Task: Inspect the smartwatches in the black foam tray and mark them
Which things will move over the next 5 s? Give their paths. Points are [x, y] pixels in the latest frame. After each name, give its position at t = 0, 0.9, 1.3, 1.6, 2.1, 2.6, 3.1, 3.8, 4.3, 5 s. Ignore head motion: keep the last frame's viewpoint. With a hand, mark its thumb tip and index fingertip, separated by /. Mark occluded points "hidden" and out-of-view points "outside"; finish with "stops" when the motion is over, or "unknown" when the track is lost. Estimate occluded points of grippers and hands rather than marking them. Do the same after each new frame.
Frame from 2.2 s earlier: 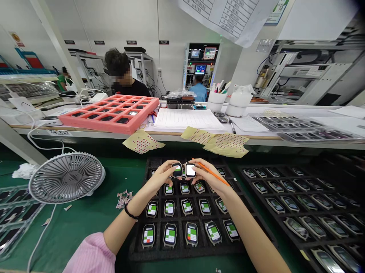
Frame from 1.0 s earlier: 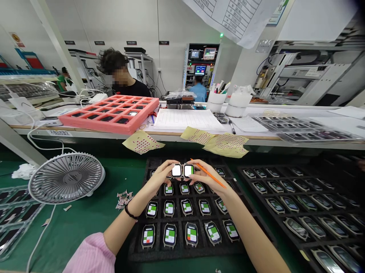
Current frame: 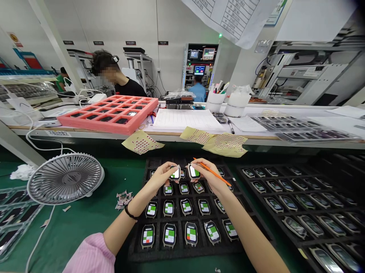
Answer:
silver smartwatch: [175, 173] [173, 174] [176, 170] [176, 168] [173, 169] [176, 169] [176, 170] [179, 177] [181, 181] [183, 185]
silver smartwatch: [194, 172] [195, 172] [194, 168] [192, 167] [192, 168] [192, 168] [192, 168] [184, 174] [187, 179] [189, 182]
orange pencil: [213, 172] [212, 172] [212, 171] [210, 171] [210, 170] [210, 169] [211, 169] [197, 180] [207, 178] [209, 184]
left hand: [180, 166]/[178, 168] [179, 165]/[177, 170] [181, 173]/[180, 162] [181, 176]/[179, 160] [179, 167]/[178, 162] [180, 170]/[178, 163] [181, 180]/[178, 163] [178, 180]/[184, 170] [186, 184]/[189, 170] [190, 189]/[192, 175]
right hand: [192, 165]/[191, 165] [191, 165]/[191, 165] [190, 171]/[191, 163] [190, 176]/[190, 162] [190, 171]/[190, 162] [192, 168]/[191, 162] [194, 164]/[191, 161] [181, 179]/[178, 165] [188, 183]/[181, 171] [185, 191]/[180, 175]

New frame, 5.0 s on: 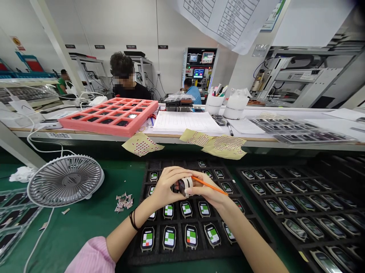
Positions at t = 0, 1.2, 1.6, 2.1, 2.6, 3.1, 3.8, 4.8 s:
silver smartwatch: [182, 187] [181, 184] [182, 185] [183, 186] [184, 186] [179, 179] [177, 179] [169, 169]
silver smartwatch: [189, 184] [188, 183] [189, 184] [190, 185] [189, 185] [185, 179] [183, 179] [185, 175]
orange pencil: [209, 186] [225, 186] [227, 189] [230, 188] [227, 195] [210, 184] [208, 182] [212, 179]
left hand: [190, 191]/[192, 177] [188, 190]/[189, 175] [189, 191]/[189, 175] [189, 191]/[191, 176] [189, 191]/[190, 176] [184, 185]/[185, 171] [189, 188]/[186, 169] [180, 178]/[172, 160]
right hand: [185, 192]/[180, 177] [205, 173]/[204, 186] [204, 174]/[202, 189] [207, 173]/[204, 189] [203, 177]/[201, 196] [190, 176]/[197, 183] [187, 179]/[201, 181] [191, 174]/[205, 179]

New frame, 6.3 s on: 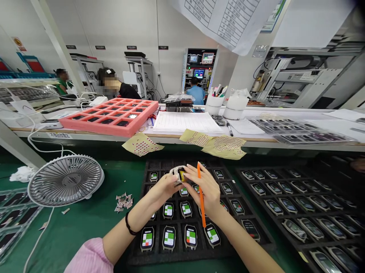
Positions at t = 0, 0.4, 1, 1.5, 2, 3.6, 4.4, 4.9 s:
silver smartwatch: [176, 176] [176, 178] [178, 178] [179, 179] [165, 162] [165, 165] hidden hidden
silver smartwatch: [181, 175] [182, 177] [182, 176] [183, 177] [170, 163] [178, 163] stops
orange pencil: [201, 194] [207, 196] [199, 203] [195, 199] [207, 169] hidden [202, 167] [210, 171]
silver smartwatch: [153, 177] [153, 177] [153, 177] [153, 177] [153, 177] [153, 177] [168, 166] [172, 171]
silver smartwatch: [202, 164] [202, 164] [202, 164] [202, 164] hidden hidden [187, 166] [191, 173]
left hand: [178, 175]/[183, 172] [178, 178]/[183, 174] [178, 176]/[184, 178] [178, 175]/[183, 179] [170, 169]/[168, 164] [155, 182]/[154, 174] [177, 173]/[174, 158] [177, 167]/[177, 166]
right hand: [186, 183]/[182, 175] [192, 182]/[184, 180] [187, 186]/[183, 177] [185, 184]/[182, 176] [197, 163]/[195, 168] unknown

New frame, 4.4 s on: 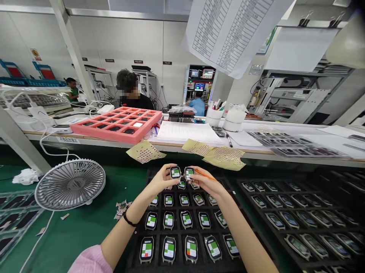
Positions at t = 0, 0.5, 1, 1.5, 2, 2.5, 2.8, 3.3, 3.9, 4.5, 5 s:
orange pencil: [204, 175] [211, 180] [208, 181] [210, 182] [213, 181] [212, 180] [209, 182] [208, 183] [210, 181] stops
silver smartwatch: [175, 172] [178, 177] [178, 179] [179, 179] [180, 179] [179, 178] [179, 177] [178, 175] [177, 175] [176, 177] [178, 180]
silver smartwatch: [190, 174] [193, 180] [190, 181] [192, 181] [193, 181] [192, 180] [191, 179] [191, 178] [193, 179] [193, 180] [194, 182]
left hand: [180, 180]/[177, 166] [180, 175]/[179, 173] [182, 179]/[180, 176] [181, 179]/[180, 176] [180, 179]/[182, 177] [180, 178]/[181, 175] [179, 177]/[179, 174] [182, 182]/[178, 174] [178, 176]/[177, 173] [179, 177]/[177, 175] [179, 174]/[178, 177]
right hand: [190, 175]/[188, 169] [192, 173]/[189, 175] [192, 180]/[187, 177] [192, 178]/[188, 176] [194, 176]/[189, 176] [194, 178]/[189, 175] [193, 182]/[190, 174] [192, 183]/[189, 173] [193, 178]/[190, 174] stops

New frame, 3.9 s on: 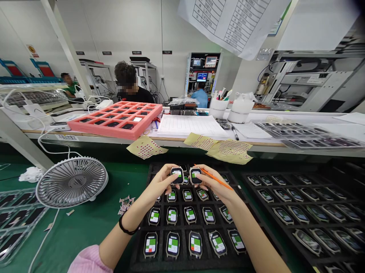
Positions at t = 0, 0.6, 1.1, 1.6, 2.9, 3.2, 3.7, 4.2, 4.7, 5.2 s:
left hand: [180, 173]/[179, 169] [181, 173]/[179, 171] [181, 171]/[180, 174] [184, 181]/[182, 171] [184, 181]/[182, 169] [183, 177]/[183, 169] [182, 173]/[183, 170] [180, 171]/[180, 168] stops
right hand: [195, 174]/[192, 170] [195, 174]/[192, 171] [195, 171]/[193, 172] [194, 180]/[191, 166] [193, 182]/[189, 167] [196, 170]/[192, 167] [198, 167]/[193, 168] [193, 180]/[188, 165] [194, 174]/[188, 168] [196, 170]/[193, 170]

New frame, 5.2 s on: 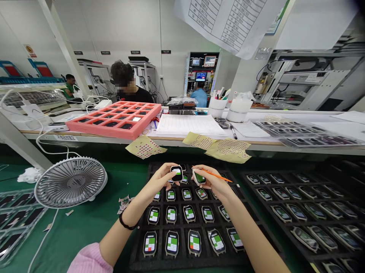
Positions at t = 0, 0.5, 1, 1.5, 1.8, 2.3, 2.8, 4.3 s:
orange pencil: [214, 175] [210, 176] [202, 183] [214, 190] [214, 189] [212, 190] [236, 196] [234, 193]
silver smartwatch: [176, 173] [173, 171] [182, 183] [186, 191] [185, 191] [185, 191] [181, 184] [184, 187]
silver smartwatch: [199, 177] [191, 175] [188, 180] [193, 189] [193, 189] [192, 189] [188, 182] [191, 186]
left hand: [178, 170]/[178, 167] [180, 177]/[175, 162] [183, 189]/[187, 175] [183, 194]/[191, 180] [186, 193]/[193, 179] [187, 195]/[194, 181] [180, 189]/[185, 173] [182, 192]/[189, 176]
right hand: [195, 169]/[192, 169] [194, 175]/[187, 165] [188, 180]/[183, 170] [192, 193]/[182, 183] [192, 193]/[182, 180] [187, 196]/[180, 182] [231, 177]/[210, 187] [224, 176]/[210, 193]

